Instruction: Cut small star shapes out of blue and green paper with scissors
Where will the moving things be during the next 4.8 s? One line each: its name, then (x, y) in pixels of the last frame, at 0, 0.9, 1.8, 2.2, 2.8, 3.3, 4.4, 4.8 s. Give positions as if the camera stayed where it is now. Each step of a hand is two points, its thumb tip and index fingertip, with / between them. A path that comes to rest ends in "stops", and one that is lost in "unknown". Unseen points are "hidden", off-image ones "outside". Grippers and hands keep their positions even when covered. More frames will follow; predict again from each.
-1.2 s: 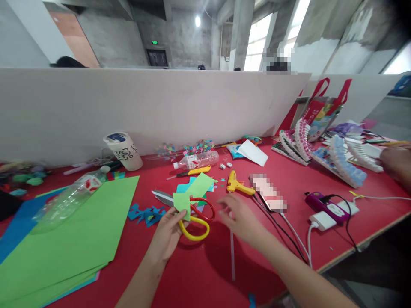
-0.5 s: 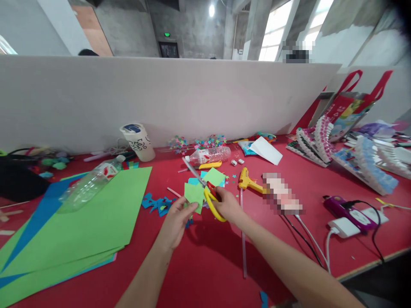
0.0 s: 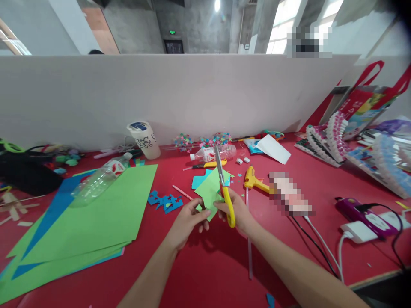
scissors with yellow and red handles: (223, 187) (230, 184) (218, 197) (219, 212) (207, 217) (206, 220) (201, 221) (201, 221)
small light green paper piece: (209, 201) (210, 197) (183, 181) (169, 177) (190, 184) (192, 187) stops
left hand: (211, 210)/(211, 207) (208, 209)/(207, 210) (184, 194)/(182, 196) (175, 190)/(172, 193) (185, 196)/(185, 201) stops
right hand: (213, 203)/(221, 199) (219, 198)/(225, 196) (215, 211)/(225, 210) (216, 219)/(226, 218) (211, 226)/(224, 231) (211, 231)/(224, 230) (208, 226)/(222, 235) (208, 226)/(222, 233)

